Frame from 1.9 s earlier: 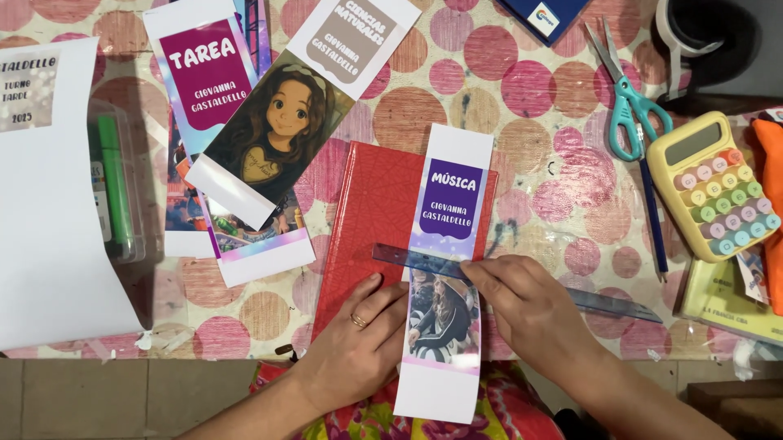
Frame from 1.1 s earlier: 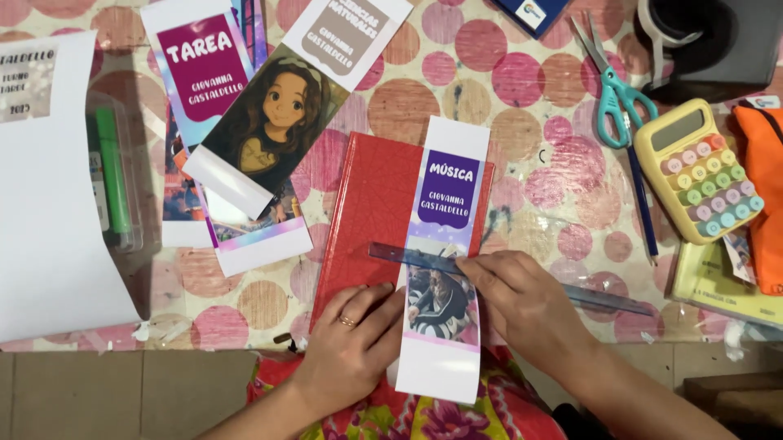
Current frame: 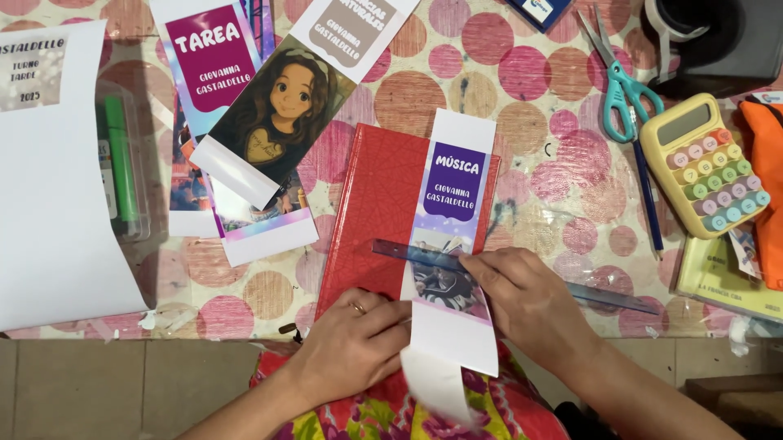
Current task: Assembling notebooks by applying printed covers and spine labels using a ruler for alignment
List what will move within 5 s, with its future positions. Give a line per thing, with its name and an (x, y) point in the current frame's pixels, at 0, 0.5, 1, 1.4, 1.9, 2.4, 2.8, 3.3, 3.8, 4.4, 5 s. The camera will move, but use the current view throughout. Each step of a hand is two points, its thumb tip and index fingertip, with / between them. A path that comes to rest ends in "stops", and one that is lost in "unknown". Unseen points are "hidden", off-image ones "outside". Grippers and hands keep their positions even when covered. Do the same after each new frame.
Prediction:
transparent blue ruler: (515, 277) (514, 286) (511, 297) (509, 301) (502, 311) (499, 325) (495, 340) (480, 354) (480, 367) (476, 389) (459, 420)
white backing paper strip: (436, 385) (453, 366) (441, 401) (473, 390) (484, 383) (481, 362) (468, 366) (469, 390) (437, 402) outside outside
left hand: (411, 340)/(411, 329) (409, 337)/(400, 339) (409, 334)/(413, 321) (411, 336)/(409, 322) (413, 335)/(406, 325) (406, 331)/(403, 327) (405, 338)/(394, 351) (402, 343)/(387, 360) (398, 376)/(396, 379) (376, 366)/(364, 354) (345, 332)/(346, 338)
right hand: (485, 282)/(461, 257) (483, 289)/(461, 265) (479, 299)/(456, 269) (482, 302)/(458, 278) (475, 323)/(455, 285) (463, 339)/(453, 297) (461, 337)/(452, 300) (457, 348)/(450, 306) (460, 338)/(449, 305) (493, 327)/(449, 308) (460, 343)/(446, 319)

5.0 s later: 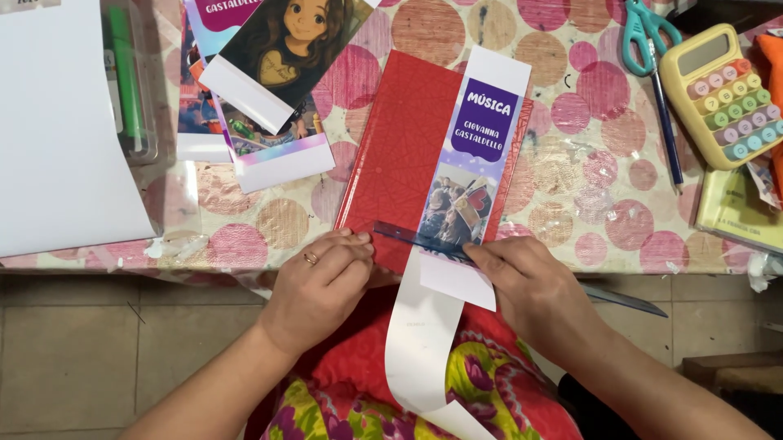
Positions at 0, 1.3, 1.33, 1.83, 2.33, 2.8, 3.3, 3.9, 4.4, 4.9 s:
transparent blue ruler: (519, 270) (511, 291) (511, 291) (506, 300) (509, 326) (612, 216) (679, 203) stops
white backing paper strip: (420, 364) (420, 364) (420, 364) (399, 328) (416, 345) (424, 339) (413, 405) (577, 320) (630, 112) (635, 71)
left hand: (366, 256)/(366, 265) (387, 267)/(364, 271) (387, 266)/(363, 272) (391, 270)/(353, 258) (393, 270)/(353, 260) (372, 326)/(378, 322) outside (342, 328)/(354, 262) (393, 264)/(396, 200) (398, 267)/(403, 200)
right hand: (483, 272)/(469, 246) (484, 293)/(461, 271) (485, 293)/(462, 271) (483, 302)/(460, 279) (479, 329)/(453, 304) (586, 200)/(586, 175) (532, 348)/(511, 338) (693, 301)/(690, 277) (571, 166)/(583, 136) (553, 100)/(540, 88)

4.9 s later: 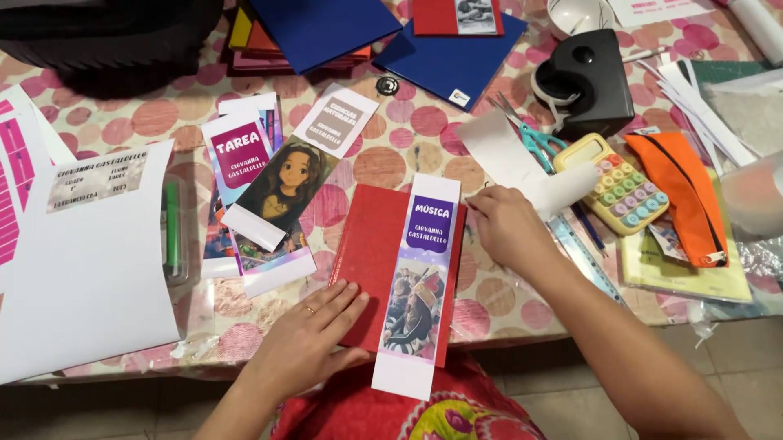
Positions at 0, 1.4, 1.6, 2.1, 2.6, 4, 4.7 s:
red hardcover notebook: (394, 269) (365, 265) (362, 267) (349, 263) (343, 263) (340, 265) (345, 270)
purple MÚSICA label strip: (420, 281) (400, 160) (403, 160) (386, 144) hidden hidden hidden
left hand: (370, 355)/(366, 298) (247, 384)/(209, 361) (369, 340)/(327, 272) (362, 158)/(355, 148) (364, 141)/(353, 137) (344, 137)/(330, 133) (348, 117)/(341, 130)
right hand: (474, 209)/(467, 200) (385, 168)/(389, 144) (389, 167)/(392, 145) (394, 154)/(401, 142) (370, 167)/(370, 160) (292, 206)/(351, 134) (270, 212)/(321, 135)

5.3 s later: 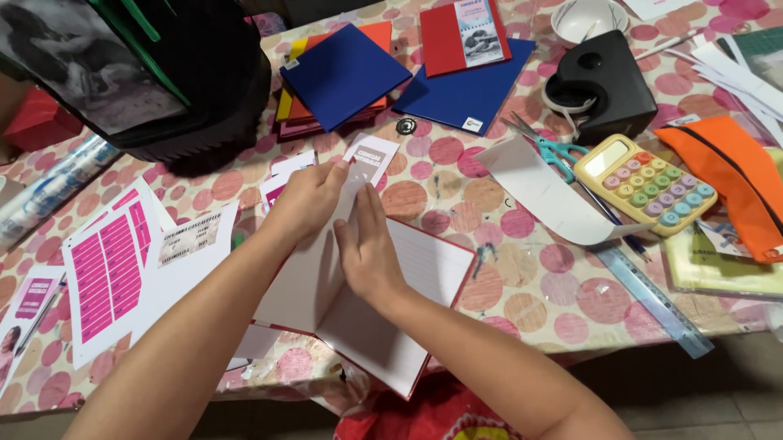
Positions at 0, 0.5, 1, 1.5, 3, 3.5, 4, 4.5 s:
red hardcover notebook: (363, 293) (361, 289) (357, 292) (341, 302) (346, 297) (336, 301) (338, 295) (337, 302)
purple MÚSICA label strip: hidden hidden hidden (255, 345) (275, 306) (262, 308) (259, 313) (255, 317)
left hand: (346, 162)/(346, 171) (346, 163)/(348, 174) (348, 175)/(355, 190) (246, 307)/(275, 285) (280, 319)/(295, 329) (274, 307)/(280, 318) stops
right hand: (338, 224)/(362, 189) (345, 225)/(367, 188) (329, 218)/(365, 147) (277, 261)/(274, 245) (267, 253)/(270, 243) (259, 284)/(261, 253) (228, 331)/(244, 290) (239, 300)/(239, 289)

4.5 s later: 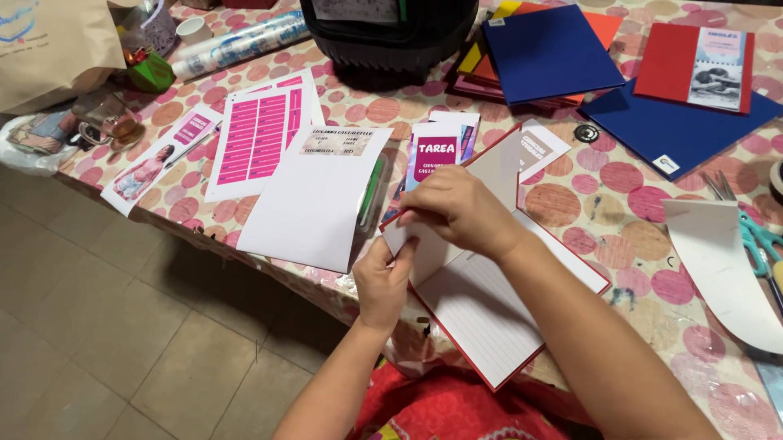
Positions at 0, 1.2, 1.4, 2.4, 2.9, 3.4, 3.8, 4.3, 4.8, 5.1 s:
red hardcover notebook: (475, 263) (474, 260) (475, 262) (477, 260) (480, 263) (481, 249) (485, 248) (511, 295) (503, 291) (514, 295)
purple MÚSICA label strip: (395, 237) (395, 238) hidden hidden hidden hidden hidden (530, 315) (521, 312) (528, 310)
left hand: (409, 241)/(403, 252) (407, 268)/(407, 278) (406, 269)/(401, 283) (405, 273)/(409, 272) (415, 276)/(415, 276) (413, 238)/(417, 227) (416, 236)/(420, 226) (465, 375)/(488, 336) (449, 363)/(474, 338) (448, 294)/(453, 254)
right hand: (400, 215)/(402, 206) (415, 259)/(403, 205) (408, 250)/(410, 211) (384, 252)/(392, 213) (406, 211)/(401, 194) (528, 150)/(528, 148) (506, 202)/(512, 171) (629, 244)/(613, 222) (569, 296)/(566, 257) (543, 349)/(569, 305)

